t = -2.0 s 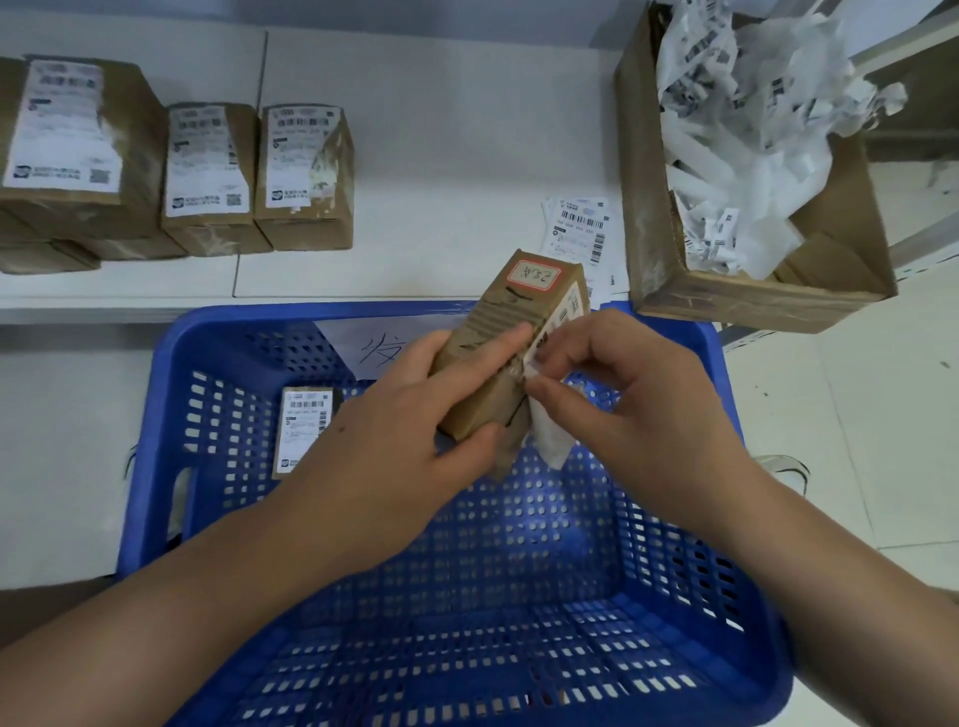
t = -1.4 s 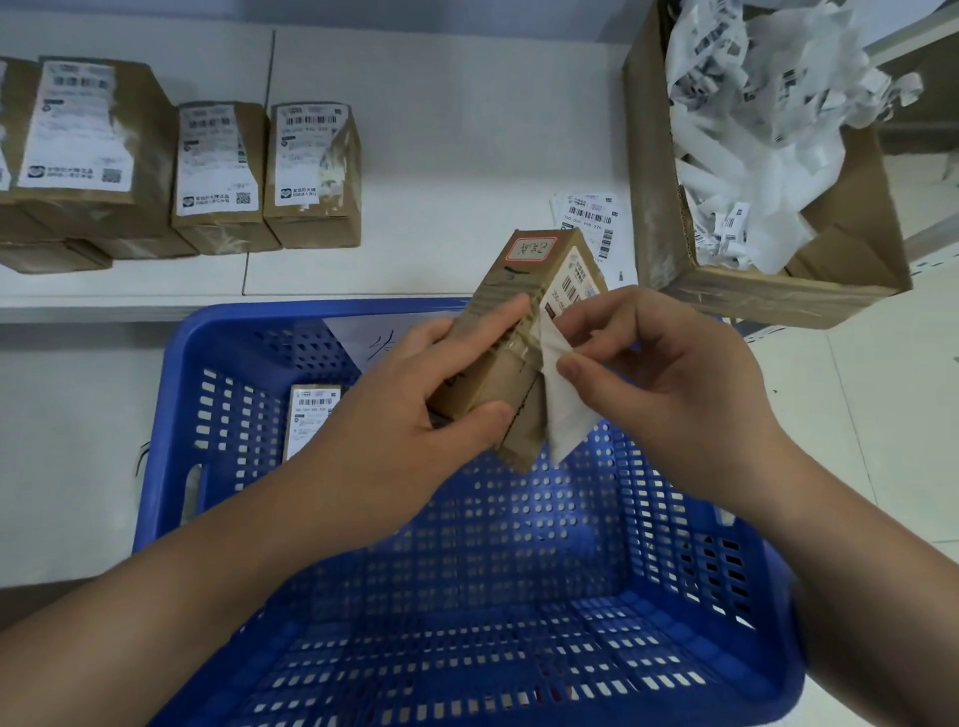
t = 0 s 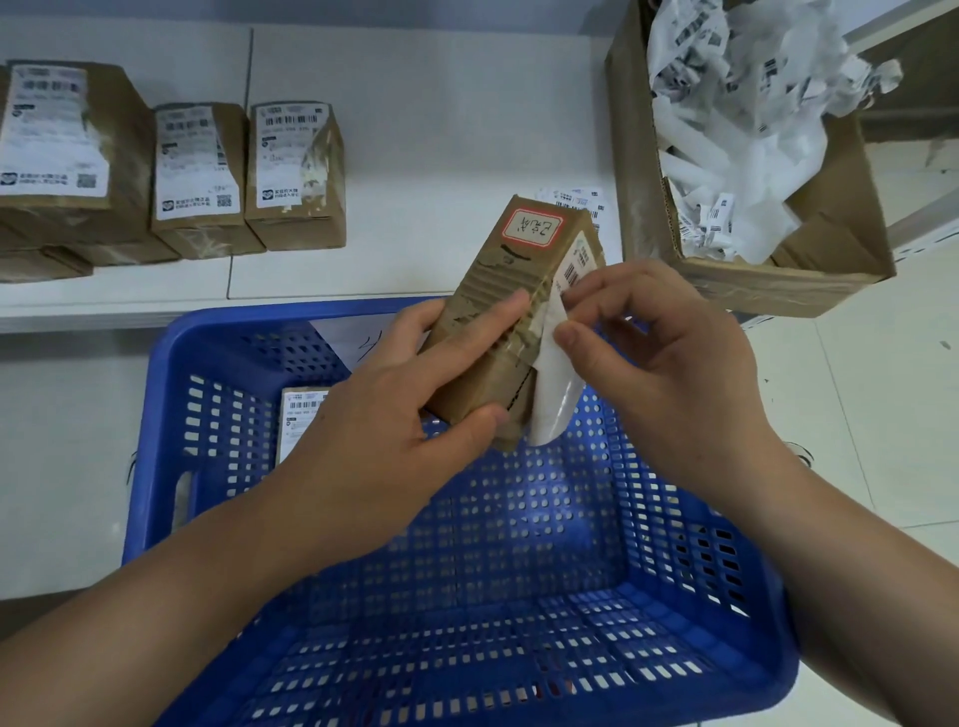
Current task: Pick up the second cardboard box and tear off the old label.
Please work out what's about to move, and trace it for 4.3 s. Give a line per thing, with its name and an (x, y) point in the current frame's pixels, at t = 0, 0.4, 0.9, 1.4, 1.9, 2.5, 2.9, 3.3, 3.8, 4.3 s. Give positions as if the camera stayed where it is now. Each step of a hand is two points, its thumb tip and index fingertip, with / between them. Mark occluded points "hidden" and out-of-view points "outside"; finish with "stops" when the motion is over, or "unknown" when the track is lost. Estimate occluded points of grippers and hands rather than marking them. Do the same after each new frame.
small brown cardboard box: (509, 312) (509, 314) (475, 401) (468, 389) (472, 400) (479, 411) (474, 402) (481, 394) (484, 366) (492, 365)
old white shipping label: (557, 345) (571, 332) (524, 394) (517, 382) (522, 392) (531, 415) (531, 409) (542, 398) (529, 392) (534, 354)
left hand: (501, 410)/(529, 291) (513, 411)/(513, 273) (511, 399)/(466, 237) (490, 385)/(459, 244) (503, 401)/(474, 259) (522, 434)/(506, 281) (512, 414)/(504, 267) (494, 383)/(472, 246) (512, 408)/(509, 265) (530, 416)/(473, 293)
right hand: (563, 332)/(569, 333) (578, 318)/(586, 321) (526, 394)/(533, 395) (525, 376)/(504, 359) (528, 371)/(508, 372) (514, 386)/(525, 376) (527, 367)/(542, 370) (548, 343)/(561, 349) (545, 358)/(553, 330) (541, 372)/(539, 370)

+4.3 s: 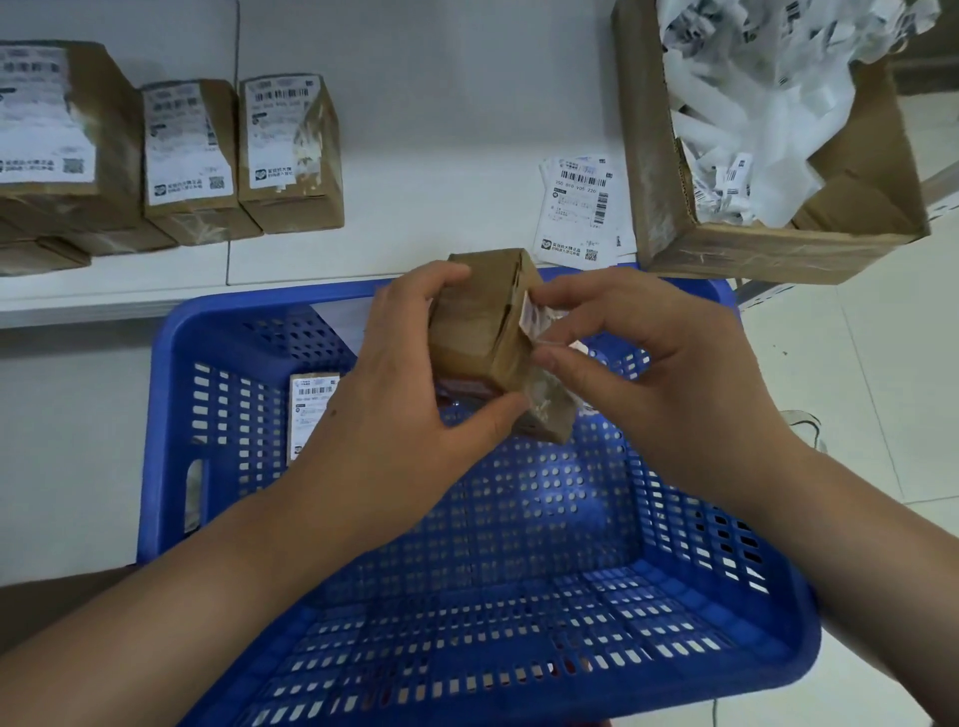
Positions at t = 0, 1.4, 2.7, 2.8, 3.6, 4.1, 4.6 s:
small brown cardboard box: (494, 342) (469, 344) (467, 332) (470, 330) (468, 308) (467, 306) (461, 292)
old white shipping label: (539, 330) (507, 344) (513, 326) (518, 328) (521, 301) (524, 296) (544, 272)
left hand: (536, 395)/(473, 267) (484, 386)/(457, 257) (504, 377)/(450, 243) (503, 379)/(455, 245) (481, 360)/(454, 223) (478, 357)/(453, 224) (458, 338)/(432, 213)
right hand: (547, 348)/(545, 346) (527, 359)/(533, 371) (496, 355)/(502, 326) (504, 348)/(501, 335) (542, 315)/(544, 329) (555, 315)/(564, 332) (584, 285)/(595, 307)

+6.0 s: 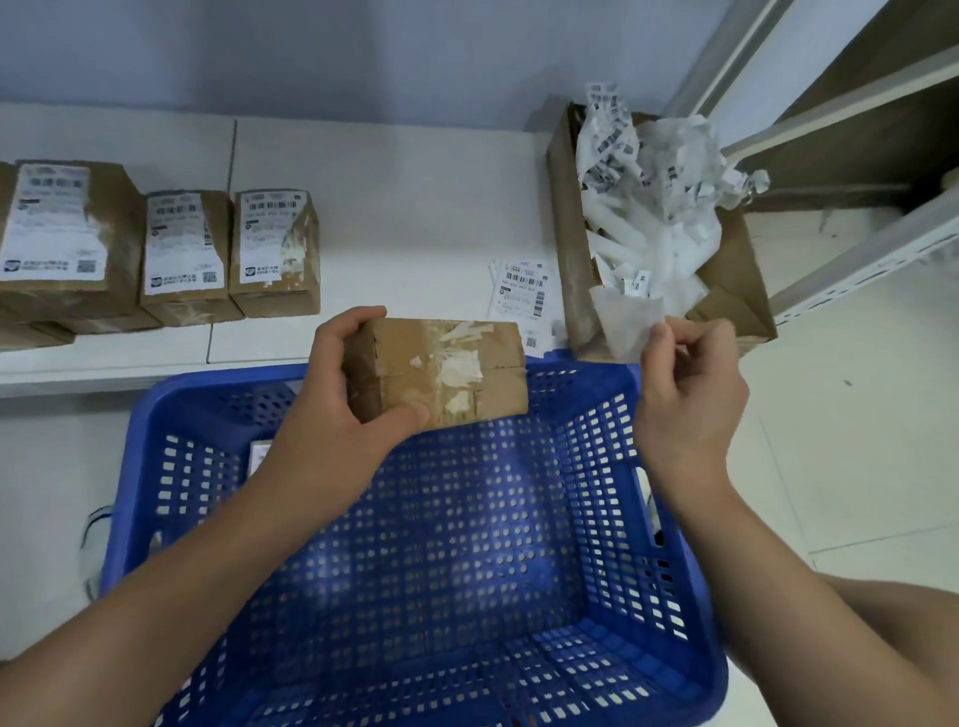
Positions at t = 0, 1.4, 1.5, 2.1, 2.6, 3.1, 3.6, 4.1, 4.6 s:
small brown cardboard box: (439, 372) (479, 390) (483, 400) (471, 415) (466, 405) (459, 405) (449, 397) (447, 386) (462, 383)
old white shipping label: (626, 321) (623, 298) stops
left hand: (421, 404)/(382, 306) (460, 416)/(425, 326) (465, 429)/(432, 337) (470, 460)/(454, 359) (467, 452)/(450, 357) (465, 448)/(446, 349) (457, 438)/(429, 340) (447, 421)/(412, 328) (454, 423)/(416, 327)
right hand: (663, 327)/(661, 341) (634, 297)/(613, 287) (604, 337)/(588, 322) (523, 394)/(524, 374) (514, 375)/(515, 374) (510, 364)/(511, 372) (501, 385)/(496, 388) (511, 380)/(512, 383) (638, 325)/(635, 332)

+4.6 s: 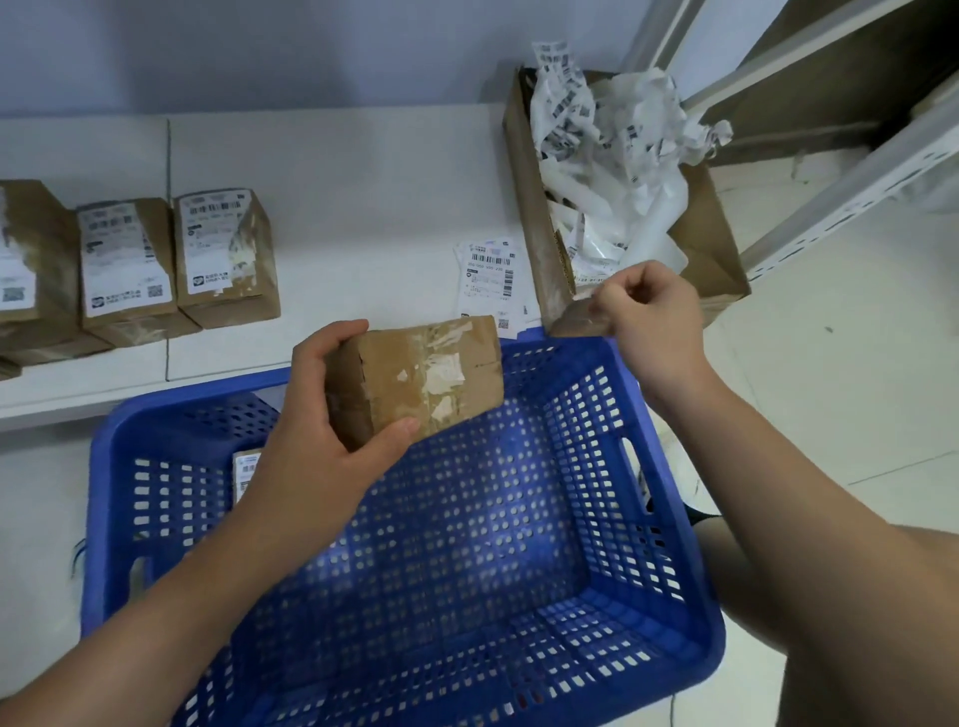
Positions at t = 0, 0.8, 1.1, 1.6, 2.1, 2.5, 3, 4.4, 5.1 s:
small brown cardboard box: (420, 379) (430, 381) (429, 383) (429, 383) (433, 385) (433, 386) (434, 385) (437, 388) (432, 396)
old white shipping label: (592, 265) (592, 265) (592, 265) (589, 251) (594, 247) (590, 246) (594, 243) (593, 262) (593, 262)
left hand: (418, 420)/(361, 326) (430, 423)/(384, 329) (427, 424)/(382, 329) (426, 423)/(381, 329) (430, 426)/(389, 333) (432, 426)/(390, 331) (433, 427)/(392, 333) (436, 433)/(396, 338) (408, 432)/(372, 327)
right hand: (604, 296)/(603, 304) (598, 273)/(599, 268) (603, 255)/(608, 255) (624, 263)/(622, 242) (634, 243)/(625, 235) (624, 242)/(613, 241) (633, 242)/(623, 222) (625, 246)/(634, 204) (528, 439)/(527, 357)

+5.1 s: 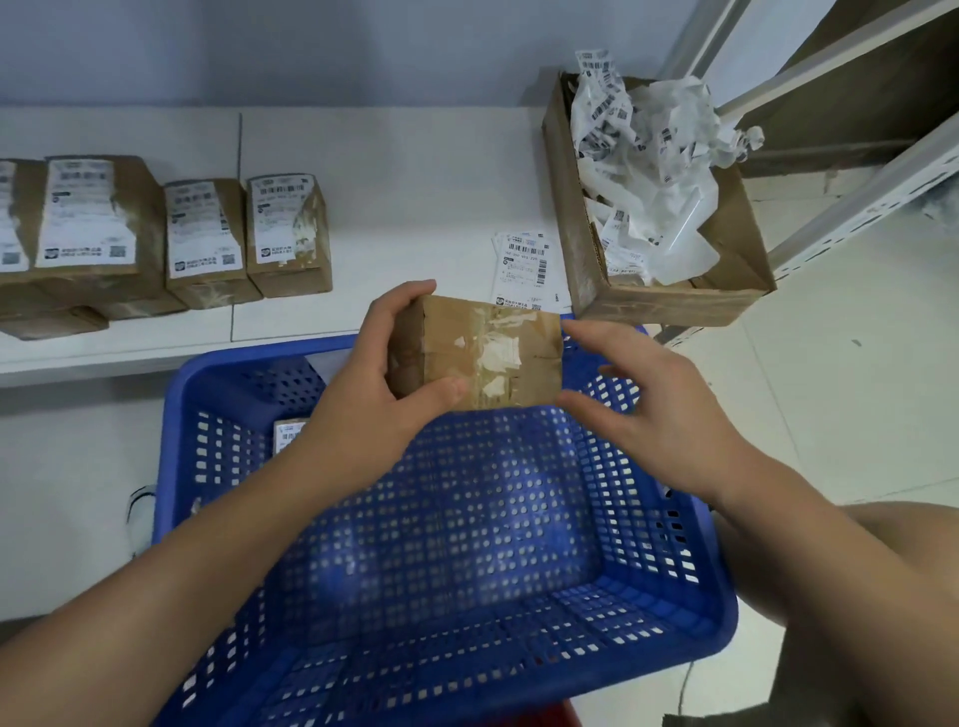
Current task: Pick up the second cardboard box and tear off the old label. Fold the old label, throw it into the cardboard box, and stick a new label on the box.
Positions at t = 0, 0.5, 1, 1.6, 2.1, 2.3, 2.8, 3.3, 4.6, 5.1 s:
small brown cardboard box: (478, 354) (456, 396) (480, 336) (400, 256) (395, 248) stops
new shipping label with backing: (523, 274) (523, 274) (523, 274) (523, 274) (516, 280) (518, 277) (520, 285) (499, 328) (429, 353) (436, 351)
left hand: (458, 380)/(434, 283) (423, 415)/(404, 291) (496, 371)/(419, 299) (391, 251)/(352, 228) (384, 230)/(358, 204) (453, 273)/(456, 274) (497, 316)/(503, 325) (464, 385)/(486, 403) (446, 372)/(466, 378) (452, 375)/(467, 376)
right hand: (563, 396)/(564, 324) (496, 481)/(517, 348) (491, 447)/(546, 339) (518, 325)/(520, 287) (527, 315)/(529, 328) (530, 308)/(532, 323) (527, 326)/(526, 324) (503, 389)/(505, 377) (476, 387)/(473, 371) (475, 385)/(476, 373)

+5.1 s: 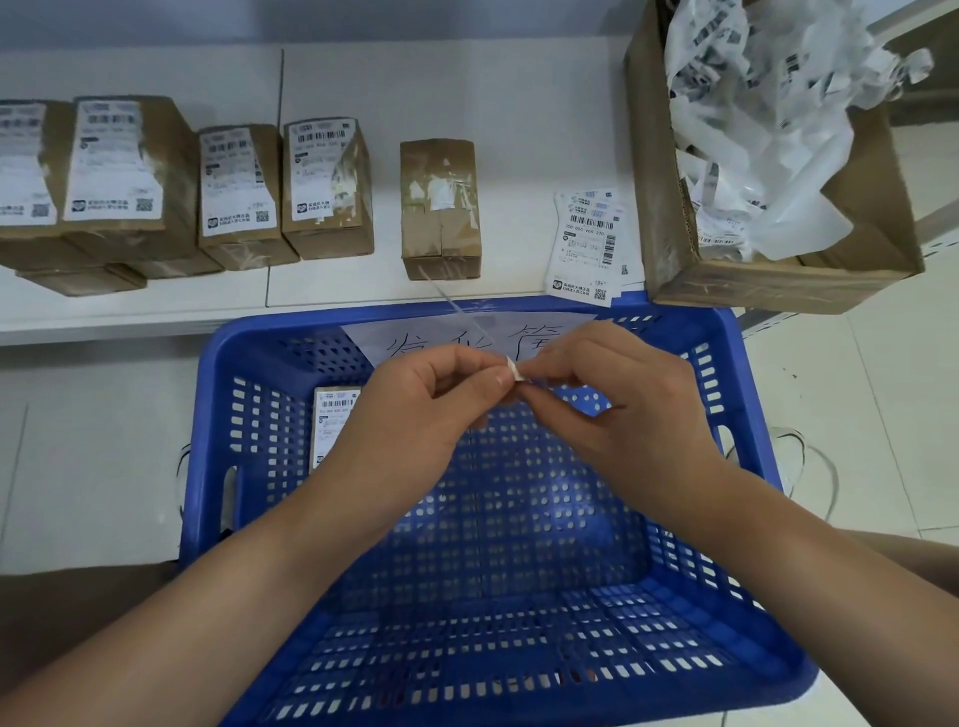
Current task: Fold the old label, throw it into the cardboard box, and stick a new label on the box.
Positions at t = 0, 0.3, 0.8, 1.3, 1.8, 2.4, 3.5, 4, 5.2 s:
new shipping label with backing: (482, 336) (497, 336) (494, 321) (534, 323) (526, 310) (522, 317) (518, 346) (551, 341) (562, 336)
left hand: (501, 367)/(519, 369) (496, 364)/(517, 365) (503, 374)/(515, 375) (517, 376)/(518, 363) (505, 380)/(514, 362) (511, 380)/(514, 358) (495, 373)/(497, 348) (480, 360)/(485, 335) (414, 339)/(443, 308)
right hand: (528, 381)/(530, 366) (524, 378)/(526, 363) (529, 375)/(526, 375) (536, 378)/(522, 366) (533, 375)/(526, 366) (533, 376)/(526, 371) (585, 328)/(587, 334) (627, 305)/(627, 314) (667, 304)/(664, 314)

